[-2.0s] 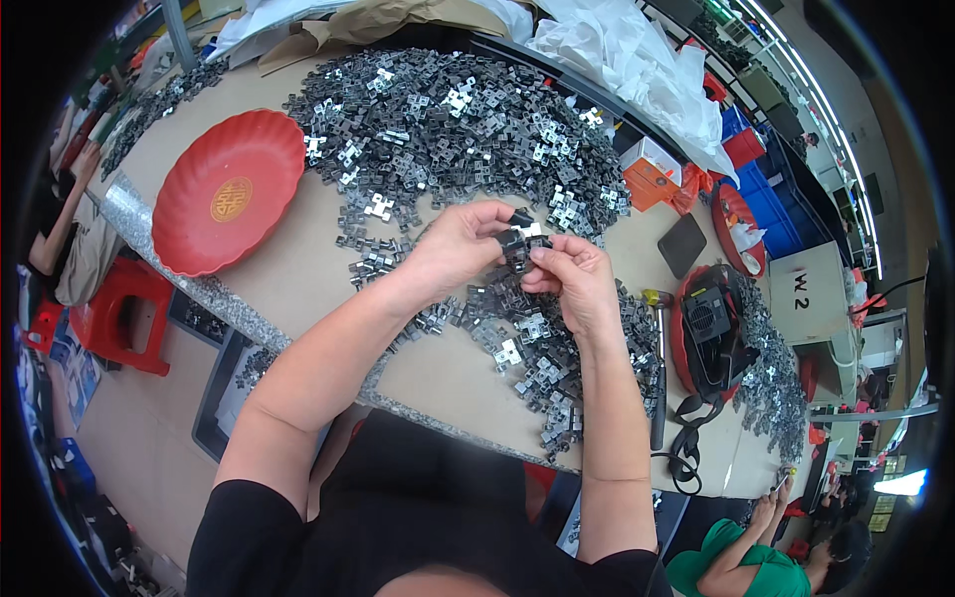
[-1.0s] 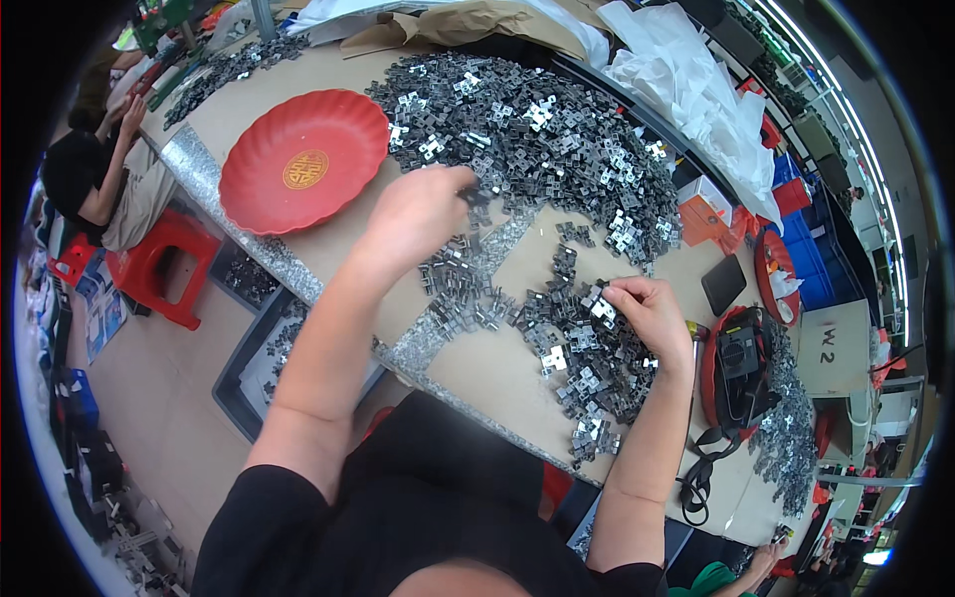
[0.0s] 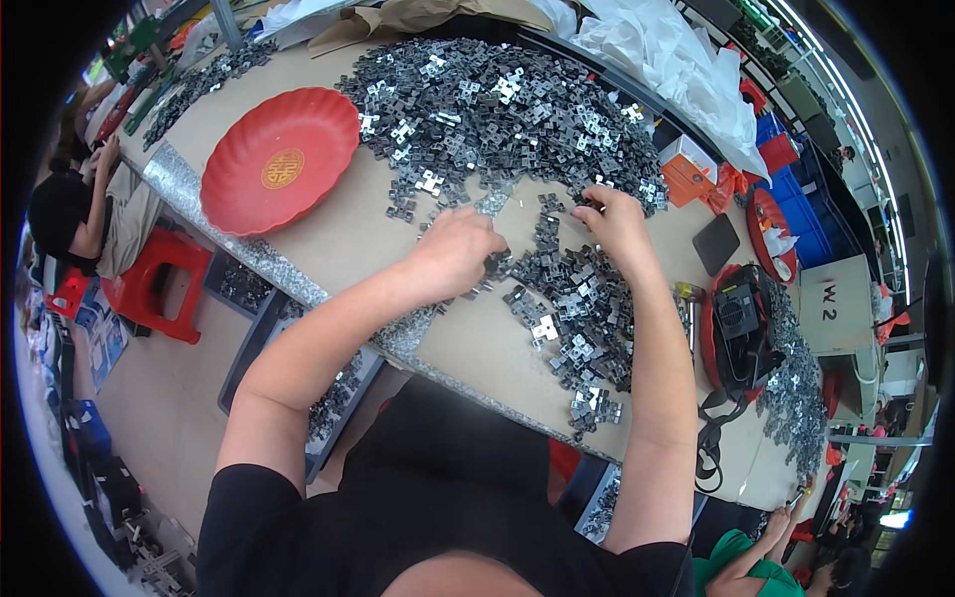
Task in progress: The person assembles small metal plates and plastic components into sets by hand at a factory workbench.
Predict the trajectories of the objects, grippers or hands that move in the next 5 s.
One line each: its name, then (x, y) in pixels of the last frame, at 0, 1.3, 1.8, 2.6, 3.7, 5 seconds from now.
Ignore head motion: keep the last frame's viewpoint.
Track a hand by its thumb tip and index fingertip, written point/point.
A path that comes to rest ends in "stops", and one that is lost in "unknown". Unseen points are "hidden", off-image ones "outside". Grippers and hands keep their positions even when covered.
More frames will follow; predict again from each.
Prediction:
metal hinge plate: (495, 263) (544, 214) (536, 216) (537, 210) (550, 230) hidden
left hand: (471, 256)/(498, 239) (542, 231)/(570, 216) (540, 204)/(547, 217) (543, 209)/(546, 220) (535, 239)/(553, 229) (513, 197)/(530, 200)
right hand: (582, 216)/(585, 199) (576, 230)/(568, 216) (578, 229)/(574, 213) (556, 234)/(560, 222) (573, 224)/(567, 222) (568, 202)/(580, 192)

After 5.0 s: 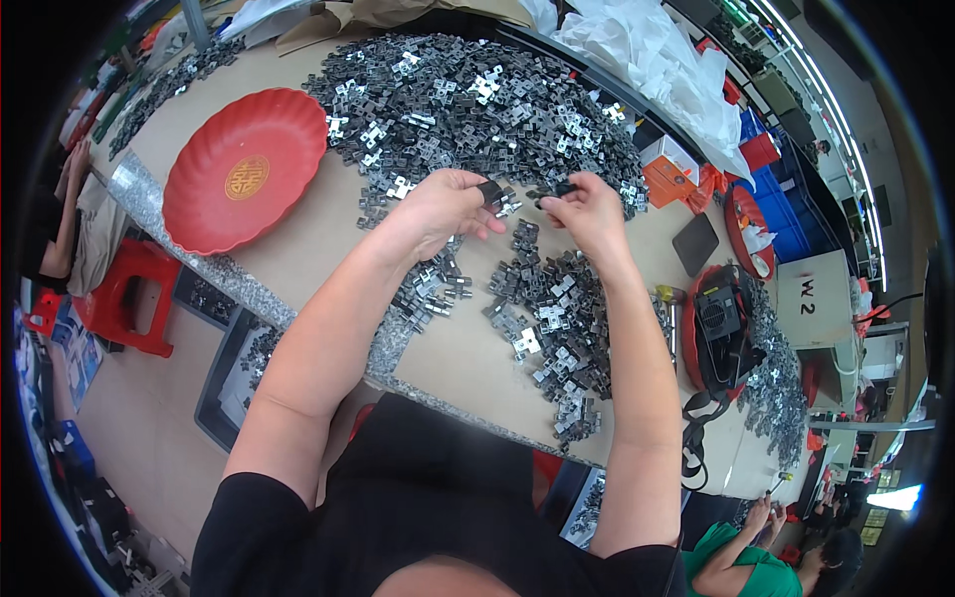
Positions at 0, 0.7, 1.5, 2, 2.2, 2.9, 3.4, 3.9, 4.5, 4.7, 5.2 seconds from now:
metal hinge plate: (498, 199) (511, 216) (528, 230) (531, 237) (586, 250) hidden hidden hidden hidden hidden hidden
metal hinge plate: (543, 199) (529, 236) (530, 246) (528, 254) (587, 259) hidden hidden hidden hidden hidden hidden
metal hinge plate: hidden hidden hidden hidden hidden (496, 249) (491, 226) (498, 216) (507, 226) (506, 226) (518, 245)
metal hinge plate: hidden hidden hidden hidden hidden (579, 212) (562, 231) (530, 235) (522, 246) (523, 246) (531, 248)
left hand: (490, 204)/(507, 206) (512, 222)/(524, 224) (515, 251)/(526, 234) (491, 264)/(502, 256) (451, 282)/(462, 266) (476, 275)/(495, 255) (473, 235)/(502, 215) (492, 224)/(512, 206) (513, 229)/(519, 224) (516, 227)/(521, 222) (517, 244)/(528, 231)
right hand: (545, 206)/(558, 196) (537, 245)/(540, 230) (543, 245)/(540, 239) (553, 240)/(549, 241) (592, 245)/(593, 252) (585, 210)/(608, 202) (576, 234)/(582, 212) (545, 242)/(545, 225) (537, 248)/(535, 234) (537, 247)/(534, 234) (539, 249)/(531, 244)

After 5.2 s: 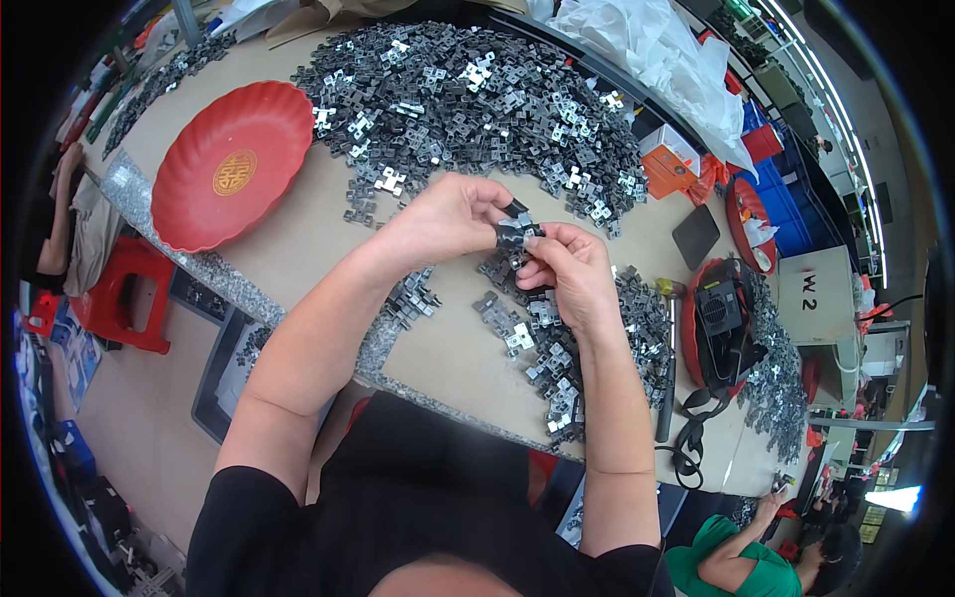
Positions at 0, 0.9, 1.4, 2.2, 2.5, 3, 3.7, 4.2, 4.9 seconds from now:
metal hinge plate: (512, 236) (540, 242) hidden hidden hidden hidden hidden hidden hidden
metal hinge plate: (525, 239) (547, 251) hidden hidden hidden hidden hidden hidden hidden
metal hinge plate: hidden hidden (462, 240) (510, 197) (508, 203) (518, 218) (546, 226) (579, 240) hidden
metal hinge plate: hidden hidden hidden (594, 219) (527, 234) (530, 237) (541, 242) (583, 249) hidden
metal hinge plate: hidden hidden hidden hidden hidden hidden hidden (443, 176) (473, 198)
left hand: (510, 234)/(522, 222) (444, 234)/(486, 227) (441, 231)/(469, 221) (497, 196)/(515, 194) (507, 203)/(518, 210) (514, 216)/(527, 225) (516, 252)/(537, 242) (423, 184)/(438, 172) (455, 206)/(476, 185)
right hand: (533, 240)/(526, 235) (558, 244)/(559, 249) (623, 227)/(627, 236) (596, 219)/(605, 205) (541, 240)/(548, 209) (542, 235)/(542, 223) (555, 237)/(555, 230) (591, 235)/(583, 238) (582, 178)/(591, 181)

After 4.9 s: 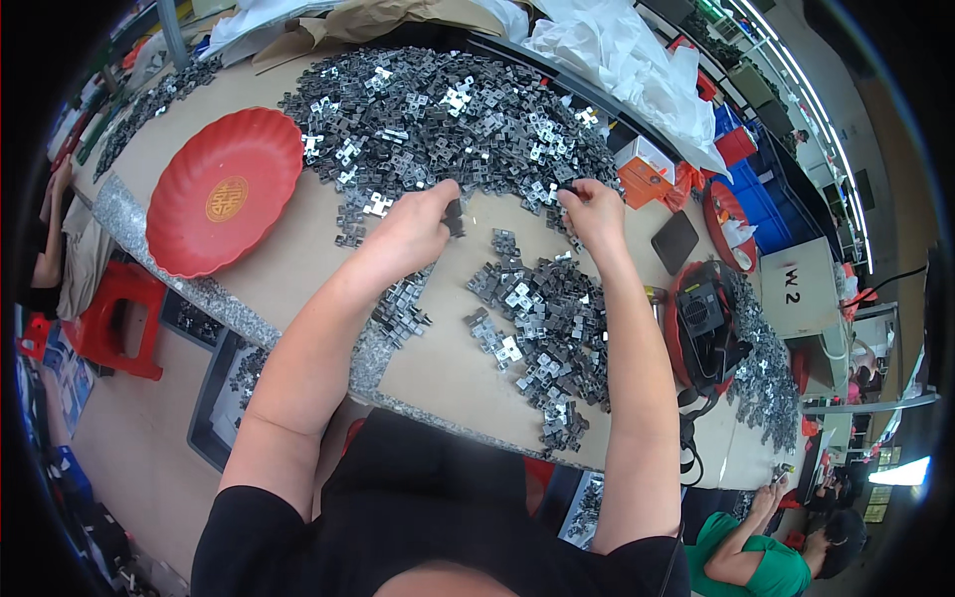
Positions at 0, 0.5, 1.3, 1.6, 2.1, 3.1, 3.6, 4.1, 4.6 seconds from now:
metal hinge plate: (454, 219) (468, 203) (484, 223) (488, 227) (488, 238) (506, 227) (508, 239) (550, 261) hidden
metal hinge plate: (561, 196) (551, 209) (502, 241) (503, 247) (502, 252) (506, 243) (511, 250) hidden hidden
left hand: (437, 228)/(456, 207) (462, 221)/(485, 206) (480, 234)/(503, 221) (473, 239)/(500, 227) (473, 246)/(498, 232) (488, 252)/(502, 249) (486, 266)/(500, 260) (416, 312)/(407, 261) (437, 233)/(440, 220)
right hand: (557, 194)/(566, 196) (549, 200)/(556, 193) (514, 242)/(521, 224) (513, 244)/(519, 229) (511, 252)/(517, 237) (524, 241)/(519, 233) (527, 242)/(523, 241) (560, 259)/(565, 261) (564, 257)/(573, 263)

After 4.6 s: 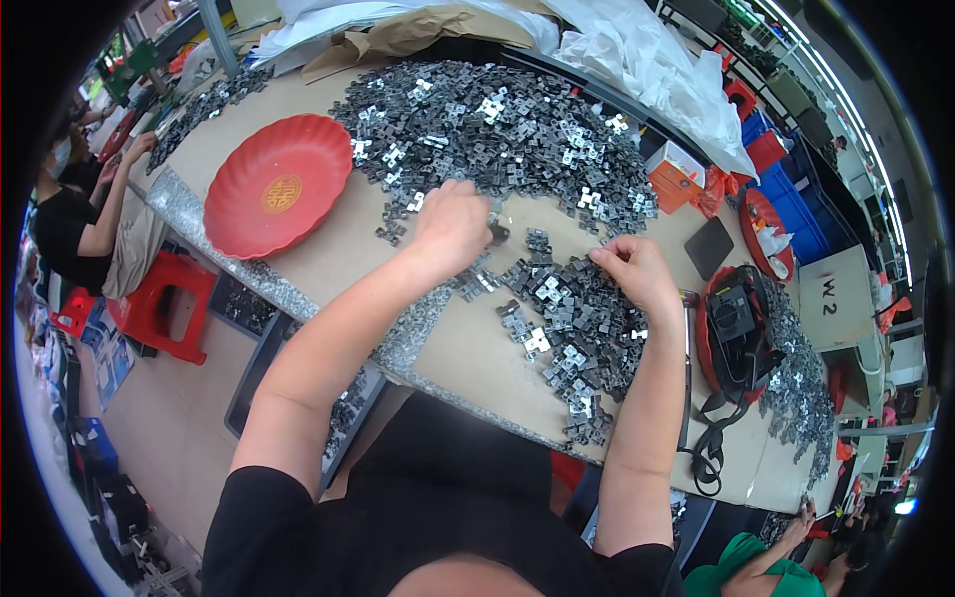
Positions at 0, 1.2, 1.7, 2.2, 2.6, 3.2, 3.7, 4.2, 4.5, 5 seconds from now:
metal hinge plate: (497, 234) (511, 207) (527, 221) (525, 225) (530, 228) (537, 224) (565, 254) hidden hidden hidden
metal hinge plate: hidden (593, 208) (548, 241) (538, 242) (539, 246) (534, 237) (568, 262) hidden hidden hidden
metal hinge plate: hidden hidden hidden hidden hidden hidden (485, 188) (498, 206) (503, 204) (515, 209)
metal hinge plate: hidden hidden hidden hidden hidden hidden hidden hidden (587, 202) (579, 221)
left hand: (477, 231)/(480, 219) (508, 203)/(516, 208) (523, 221)/(533, 223) (517, 225)/(524, 223) (521, 232)/(530, 225) (520, 245)/(533, 236) (480, 198)/(496, 188) (477, 218)/(495, 211) (501, 199)/(512, 205) (512, 204)/(522, 212)
right hand: (597, 257)/(607, 264) (602, 202)/(603, 198) (560, 236)/(566, 222) (551, 240)/(555, 229) (555, 244)/(552, 237) (552, 228)/(549, 229) (575, 245)/(576, 250) (612, 236)/(620, 241) (592, 208)/(607, 196) (586, 207)/(585, 209)

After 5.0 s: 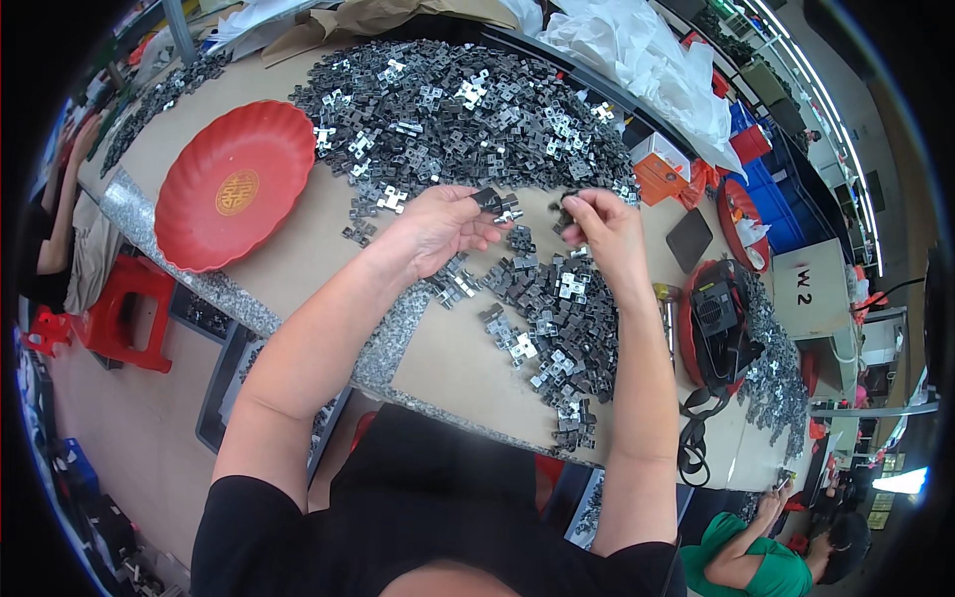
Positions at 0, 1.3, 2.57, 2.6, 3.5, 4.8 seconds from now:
metal hinge plate: (497, 204) (514, 230) hidden hidden hidden hidden
metal hinge plate: (564, 216) (528, 246) hidden hidden hidden hidden
metal hinge plate: hidden hidden hidden hidden (493, 212) (507, 235)
left hand: (494, 199)/(504, 207) (515, 234)/(521, 235) (447, 231)/(458, 225) (444, 231)/(458, 223) (500, 213)/(506, 206) (512, 239)/(510, 240)
right hand: (573, 202)/(570, 204) (541, 245)/(540, 233) (605, 239)/(606, 251) (607, 238)/(609, 249) (547, 237)/(546, 225) (530, 255)/(532, 241)

